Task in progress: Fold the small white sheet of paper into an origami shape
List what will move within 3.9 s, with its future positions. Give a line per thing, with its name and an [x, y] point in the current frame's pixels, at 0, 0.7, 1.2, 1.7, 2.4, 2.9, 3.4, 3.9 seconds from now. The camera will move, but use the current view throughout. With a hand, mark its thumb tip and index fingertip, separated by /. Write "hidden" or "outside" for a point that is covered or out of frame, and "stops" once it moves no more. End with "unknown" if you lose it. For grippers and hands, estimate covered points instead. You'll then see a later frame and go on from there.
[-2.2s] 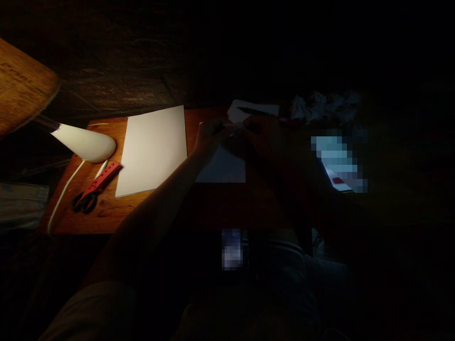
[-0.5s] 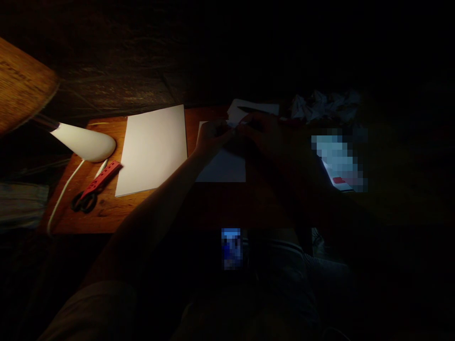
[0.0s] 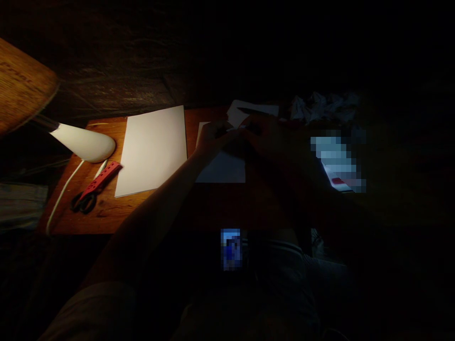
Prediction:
left hand: [242, 132]/[232, 135] [238, 128]/[223, 139] [240, 133]/[229, 134] [225, 131]/[224, 126] [235, 127]/[225, 129] [233, 129]/[222, 131] [222, 116]/[224, 126] [229, 124]/[221, 129]
right hand: [233, 130]/[239, 132] [228, 131]/[241, 136] [232, 126]/[242, 131] [236, 127]/[238, 130] [237, 133]/[236, 127] [238, 136]/[236, 138] stops

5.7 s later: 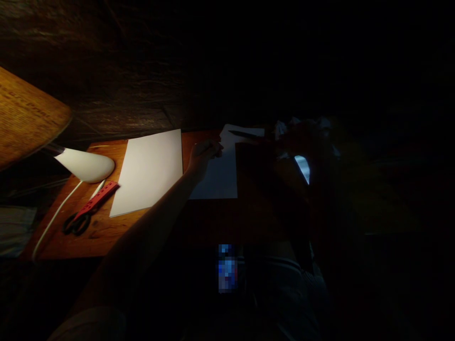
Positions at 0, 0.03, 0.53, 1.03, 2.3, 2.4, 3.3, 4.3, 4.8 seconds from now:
small white paper sheet: [216, 172] [216, 172] [216, 172] [213, 170] [218, 162] [220, 161] [218, 161] [220, 161] [216, 160]
left hand: [218, 147]/[218, 150] [218, 147]/[218, 150] [205, 148]/[205, 139] [215, 156]/[209, 146] unknown

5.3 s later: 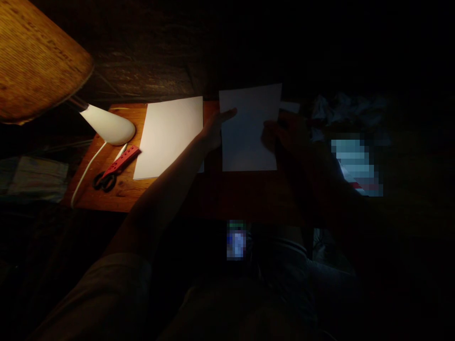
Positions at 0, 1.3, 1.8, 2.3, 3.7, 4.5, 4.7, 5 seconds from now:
small white paper sheet: [250, 129] [249, 130] [241, 131] [240, 131] [255, 131] [250, 146] [251, 144] [258, 142]
left hand: [233, 108]/[239, 108] [227, 94]/[243, 104] [217, 85]/[239, 94] [210, 83]/[239, 99] [227, 105]/[235, 107] [238, 103]/[240, 106] [232, 105]/[233, 99] [240, 138]/[246, 132]
right hand: [264, 123]/[271, 130] [266, 120]/[267, 118] [246, 145]/[239, 127] [247, 148]/[238, 132] [271, 120]/[267, 108] [247, 141]/[245, 129] [252, 138]/[251, 123] [257, 134]/[258, 122]

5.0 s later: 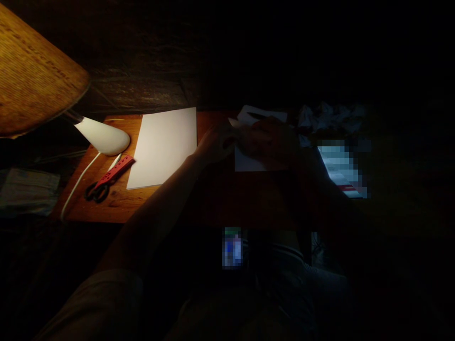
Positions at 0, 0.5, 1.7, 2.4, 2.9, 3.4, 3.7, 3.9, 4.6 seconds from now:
left hand: [233, 146]/[239, 140] [239, 152]/[237, 144] [236, 149]/[237, 134] [233, 148]/[237, 134] [234, 149]/[237, 134] [233, 147]/[237, 131] [232, 147]/[236, 131] [233, 148]/[237, 132] [232, 144]/[233, 128]
right hand: [248, 142]/[249, 130] [245, 143]/[247, 131] [241, 161]/[243, 140] [243, 162]/[239, 146] [245, 161]/[244, 154] [246, 162]/[246, 154] [243, 163]/[244, 150] stops

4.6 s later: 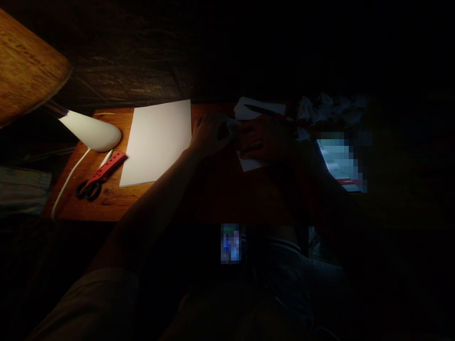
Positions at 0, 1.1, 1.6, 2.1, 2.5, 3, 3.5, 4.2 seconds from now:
red-handled scissors with dark blades: hidden [272, 126] [272, 126] [275, 126] [277, 125] [276, 130] [274, 134] [277, 142]
left hand: [229, 138]/[229, 121] [236, 146]/[230, 120] [236, 144]/[229, 119] [236, 145]/[228, 120] [237, 145]/[241, 130] [241, 146]/[258, 149] [247, 155]/[255, 152] [252, 171]/[254, 150]
right hand: [242, 157]/[239, 143] [261, 133]/[260, 130] [279, 136]/[277, 136] unknown

